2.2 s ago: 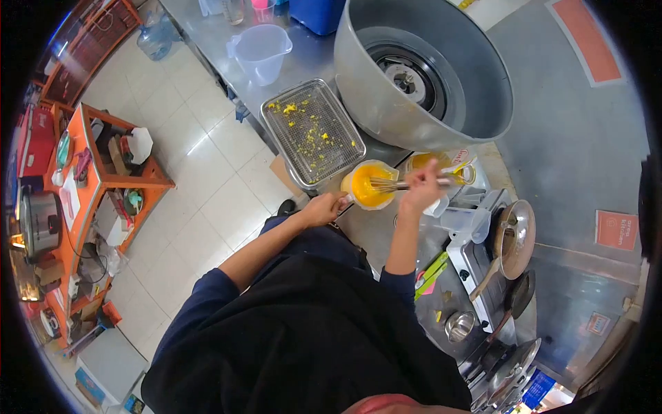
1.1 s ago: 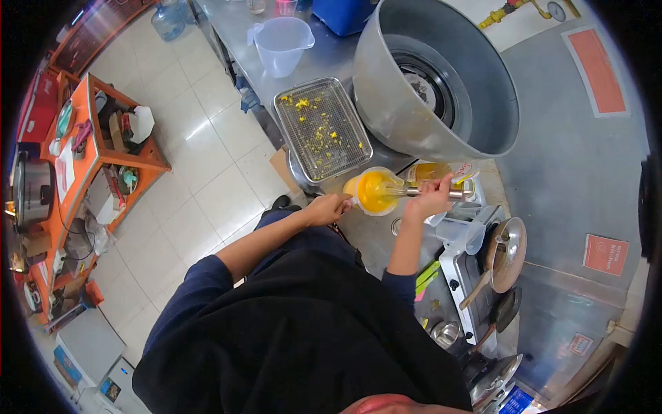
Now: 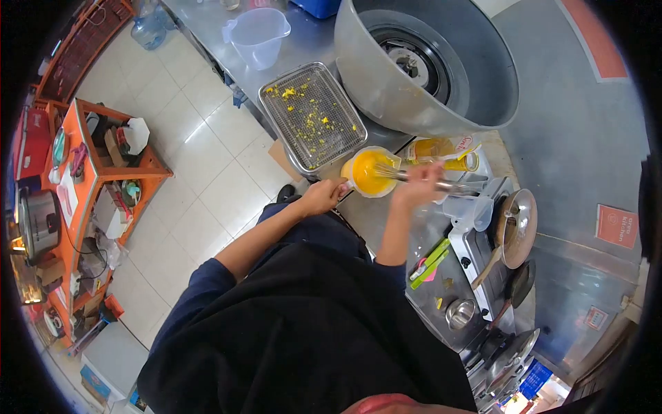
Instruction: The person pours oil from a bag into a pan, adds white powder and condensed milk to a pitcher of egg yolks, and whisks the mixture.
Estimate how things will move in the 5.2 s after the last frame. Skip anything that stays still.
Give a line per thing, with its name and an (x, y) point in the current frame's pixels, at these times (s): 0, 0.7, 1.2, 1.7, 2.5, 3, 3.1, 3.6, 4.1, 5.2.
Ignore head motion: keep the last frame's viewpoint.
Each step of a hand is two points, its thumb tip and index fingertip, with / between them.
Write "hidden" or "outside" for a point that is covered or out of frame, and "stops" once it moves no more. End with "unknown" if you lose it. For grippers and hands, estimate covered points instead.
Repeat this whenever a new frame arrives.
metal balloon whisk: (414, 179) (405, 170) (399, 170) (401, 169) (413, 173) (421, 169) (411, 172) (427, 172) stops
right hand: (432, 154)/(428, 164) (419, 147)/(416, 160) (414, 145)/(411, 154) (425, 146)/(422, 157) (435, 149)/(433, 159) (440, 145)/(435, 157) (437, 149)/(430, 160) (444, 150)/(436, 159) (433, 149)/(428, 158) (443, 147)/(437, 155)

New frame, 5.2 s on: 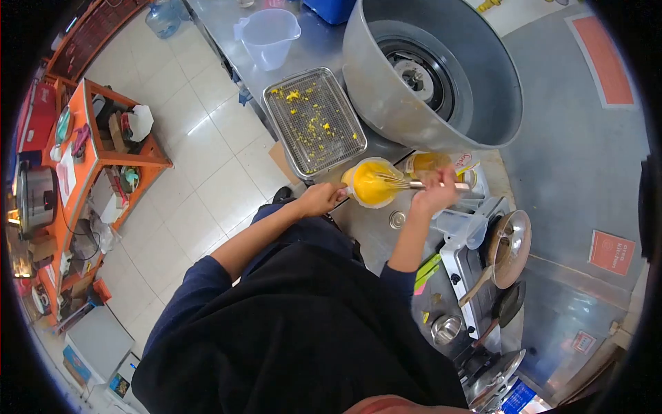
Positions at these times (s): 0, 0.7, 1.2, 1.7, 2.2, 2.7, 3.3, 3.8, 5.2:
metal balloon whisk: (419, 184) (401, 180) (410, 185) (418, 187) (409, 182) (400, 180) (408, 181) (401, 187) (399, 187)
right hand: (441, 163)/(434, 170) (422, 158)/(417, 162) (432, 161)/(427, 163) (431, 162)/(427, 168) (428, 158)/(427, 169) (420, 156)/(412, 164) (426, 160)/(420, 165) (424, 167)/(415, 171) (422, 164)/(415, 172)

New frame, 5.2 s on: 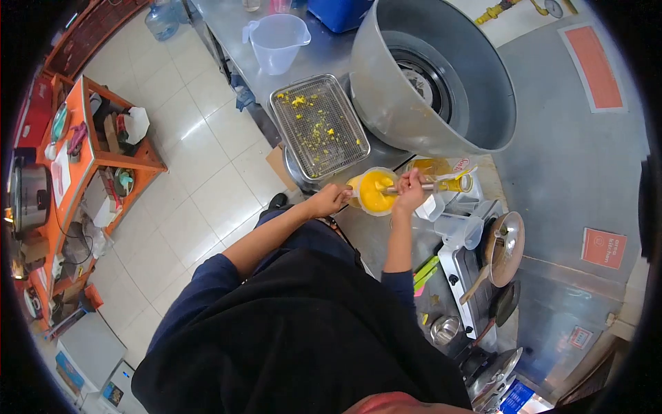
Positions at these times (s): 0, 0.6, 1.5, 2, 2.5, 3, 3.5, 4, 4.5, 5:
metal balloon whisk: (405, 188) (401, 187) (413, 186) (404, 188) (402, 189) (411, 192) (417, 189) (411, 185) (449, 200) (401, 176)
right hand: (427, 167)/(420, 175) (423, 165)/(416, 175) (424, 164)/(420, 174) (415, 168)/(417, 173) (423, 169)/(425, 174) (430, 172)/(432, 175) (430, 164)/(425, 171) (422, 162)/(415, 172) (482, 182)/(468, 190) (397, 155)/(392, 164)

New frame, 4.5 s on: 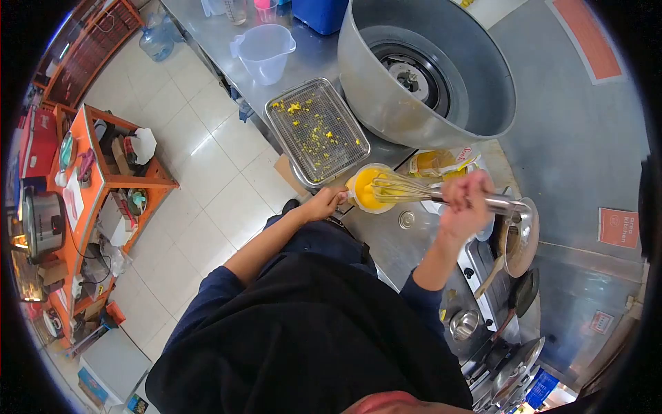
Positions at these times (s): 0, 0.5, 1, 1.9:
metal balloon whisk: (443, 195) (399, 173) (388, 174) (420, 185)
right hand: (476, 172)/(463, 183) (392, 152)/(389, 161) (370, 162)/(374, 172) (429, 161)/(423, 177)

